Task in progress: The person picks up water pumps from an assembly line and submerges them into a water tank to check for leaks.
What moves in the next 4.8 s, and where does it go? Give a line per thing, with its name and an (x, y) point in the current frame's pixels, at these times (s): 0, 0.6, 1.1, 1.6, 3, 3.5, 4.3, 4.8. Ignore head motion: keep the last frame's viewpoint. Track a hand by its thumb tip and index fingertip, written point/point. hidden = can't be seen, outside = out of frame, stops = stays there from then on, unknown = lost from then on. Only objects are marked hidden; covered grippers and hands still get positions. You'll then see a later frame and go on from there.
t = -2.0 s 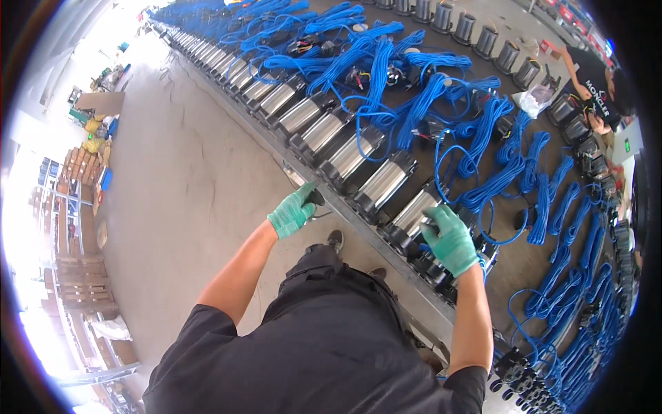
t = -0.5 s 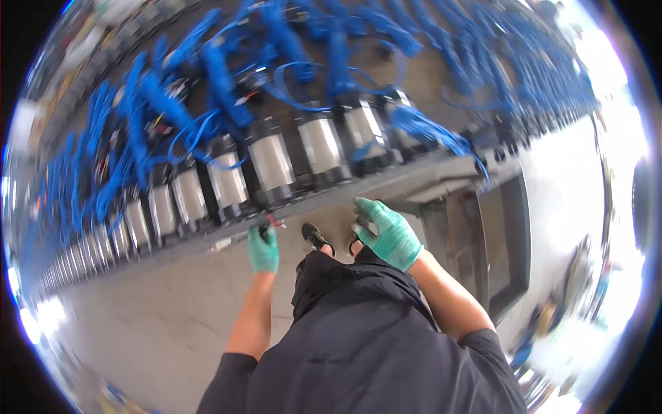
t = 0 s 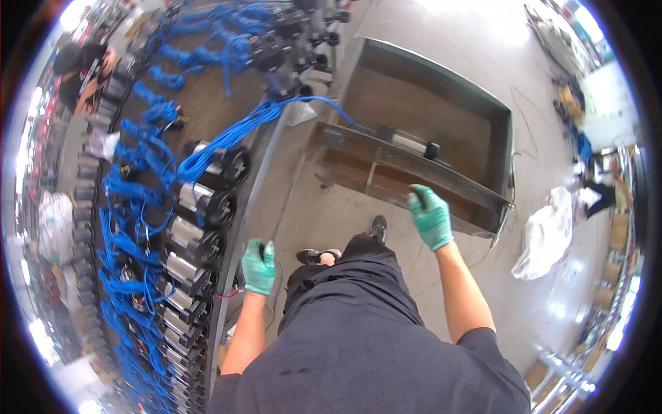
steel and black water pump: (408, 143) (429, 142) (417, 147) (408, 146) (413, 143) (443, 132) (400, 178) (406, 177)
metal test nozzle rod: hidden (449, 160) (440, 163) (431, 164) (436, 161) (456, 159) (438, 204) hidden
left hand: (270, 242)/(264, 246) (417, 140)/(411, 136) (421, 147)/(413, 144) (401, 150)/(397, 144) (406, 143)/(402, 139) (434, 140)/(422, 135) (447, 199)/(438, 192) (302, 150)/(301, 145)
right hand: (412, 196)/(413, 187) (483, 164)/(480, 172) (482, 166)/(479, 174) (482, 166)/(480, 175) (483, 165)/(481, 173) (457, 167)/(459, 160) (444, 206)/(438, 203) (439, 165)/(441, 160)

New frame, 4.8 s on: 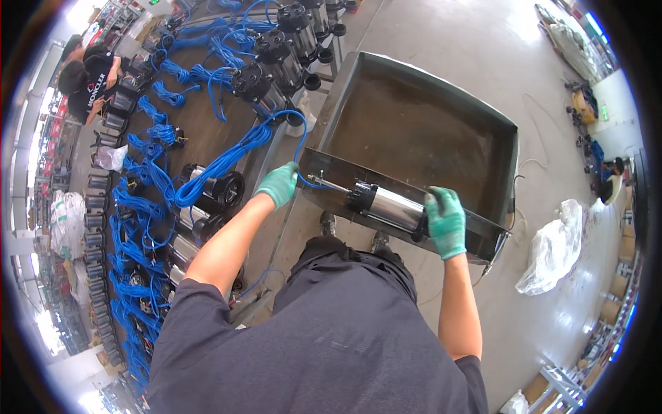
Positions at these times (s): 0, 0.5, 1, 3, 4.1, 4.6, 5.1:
left hand: (296, 173)/(296, 166) (328, 174)/(328, 174) (330, 189)/(333, 174) (326, 173)/(325, 183) (359, 208)/(351, 185) stops
right hand: (430, 196)/(434, 189) (423, 200)/(426, 200) (422, 199)/(425, 201) (426, 198)/(429, 198) (434, 242)/(442, 238) (437, 220)/(433, 237) (428, 239)/(435, 240)

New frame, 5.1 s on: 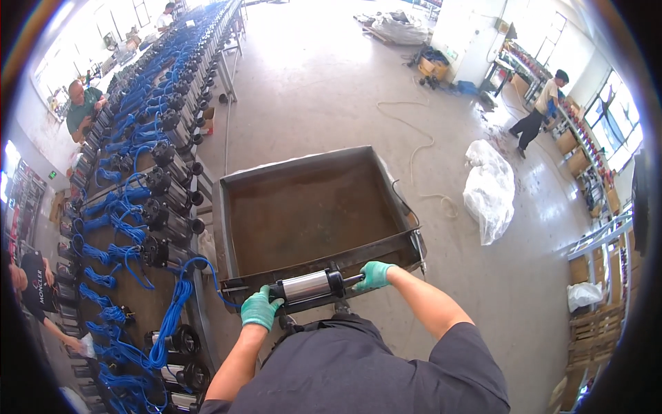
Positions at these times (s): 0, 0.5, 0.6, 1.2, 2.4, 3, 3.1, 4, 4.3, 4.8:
steel and black water pump: (306, 288) (316, 285) (315, 284) (311, 287) (351, 269) (353, 269) (339, 273) (357, 265) (352, 264) (317, 278)
metal test nozzle rod: (354, 278) (362, 276) (364, 274) (378, 262) hidden hidden hidden hidden hidden hidden
left hand: (283, 301)/(267, 287) (288, 298)/(274, 286) (286, 298)/(271, 286) (218, 295)/(211, 288) (231, 278)/(249, 269) (236, 276)/(255, 271) (198, 282)/(214, 278) (244, 285)/(262, 282) (212, 299)/(219, 296) (184, 296)/(194, 298)
right hand: (357, 287)/(366, 282) (365, 276)/(356, 263) (368, 279)/(356, 265) (390, 260)/(388, 255) (366, 269)/(367, 263) (366, 269)/(370, 264) (363, 265)/(366, 258) (359, 262)/(351, 251) (369, 265)/(364, 262) (354, 273)/(343, 263)

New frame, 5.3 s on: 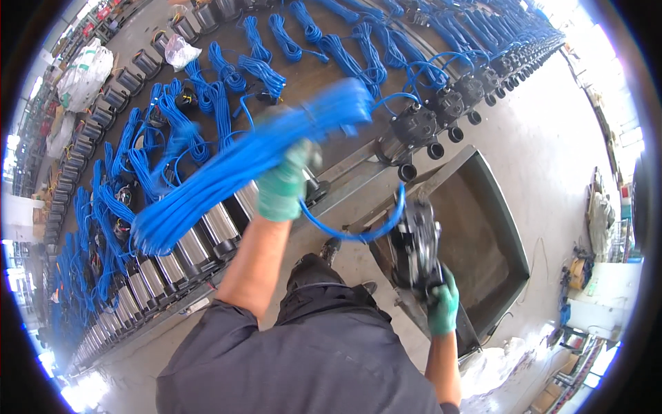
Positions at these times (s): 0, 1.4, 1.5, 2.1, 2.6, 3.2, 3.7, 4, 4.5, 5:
steel and black water pump: (417, 248) (327, 153) stops
bundled blue power cable: (253, 160) (315, 59) stops
metal water tank cart: (460, 243) (460, 243) (460, 243) (451, 254) (458, 244) (476, 219) (486, 207) (487, 207) stops
left hand: (308, 135)/(296, 116) (342, 91)/(336, 91) (386, 148)/(378, 148) (437, 219)/(419, 219) (452, 208)/(434, 209) (478, 180)/(463, 175) (493, 171)/(479, 166) (493, 172)/(480, 171) (490, 170)/(479, 169) (499, 157)/(494, 157)
right hand: (439, 288)/(437, 263) (466, 319)/(464, 319) (471, 318)/(471, 318) (477, 308)/(470, 314) (491, 294)/(484, 300) (517, 264)/(508, 271) (527, 250)/(519, 257) (527, 251)/(518, 260) (524, 251)/(516, 259) (522, 248)/(519, 252)

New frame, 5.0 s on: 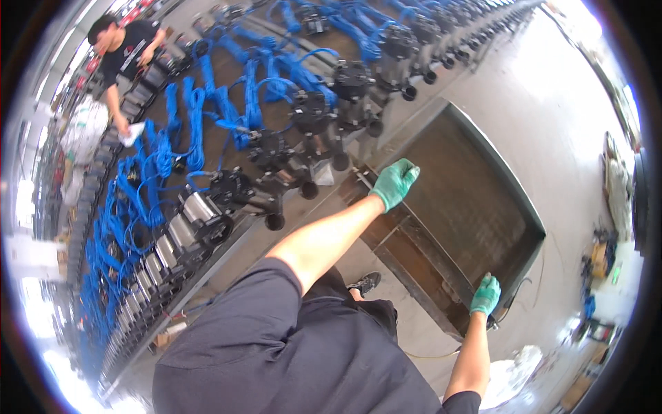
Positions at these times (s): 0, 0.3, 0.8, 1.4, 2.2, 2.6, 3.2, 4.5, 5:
steel and black water pump: (244, 194) (244, 194) (256, 203) (400, 276) (413, 256) (406, 246) stops
metal test nozzle rod: hidden hidden hidden hidden hidden hidden (465, 313) (434, 290) (433, 287)
left hand: (417, 170)/(413, 171) (246, 200)/(249, 204) (235, 184)/(256, 198) (378, 232)/(385, 243) (387, 235)/(381, 218) (387, 242)/(381, 215) stops
right hand: (488, 274)/(488, 278) (477, 287)/(471, 287) (427, 265)/(419, 268) (433, 306)/(435, 284) (450, 291)/(457, 286) (465, 336)/(463, 340) (464, 327)/(465, 321) (448, 293)/(434, 297) (455, 289)/(440, 287)

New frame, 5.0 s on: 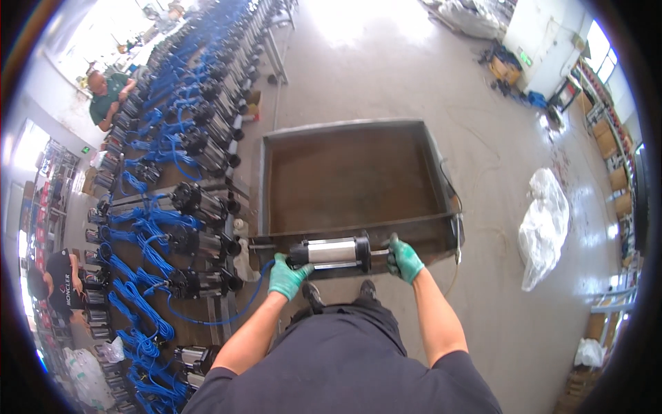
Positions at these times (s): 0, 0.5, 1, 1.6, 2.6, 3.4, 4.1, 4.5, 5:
air hose chuck: (459, 234) (459, 234) (459, 234) (459, 234) (459, 234) (442, 265) (409, 274) (412, 272) (454, 241)
right hand: (393, 235)/(384, 246) (390, 238)/(392, 244) (389, 239)/(392, 257) (386, 241)/(384, 251) (385, 240)/(384, 250) (427, 228)/(431, 227) (403, 245)/(400, 249) (405, 245)/(403, 242) (451, 219)/(457, 220)

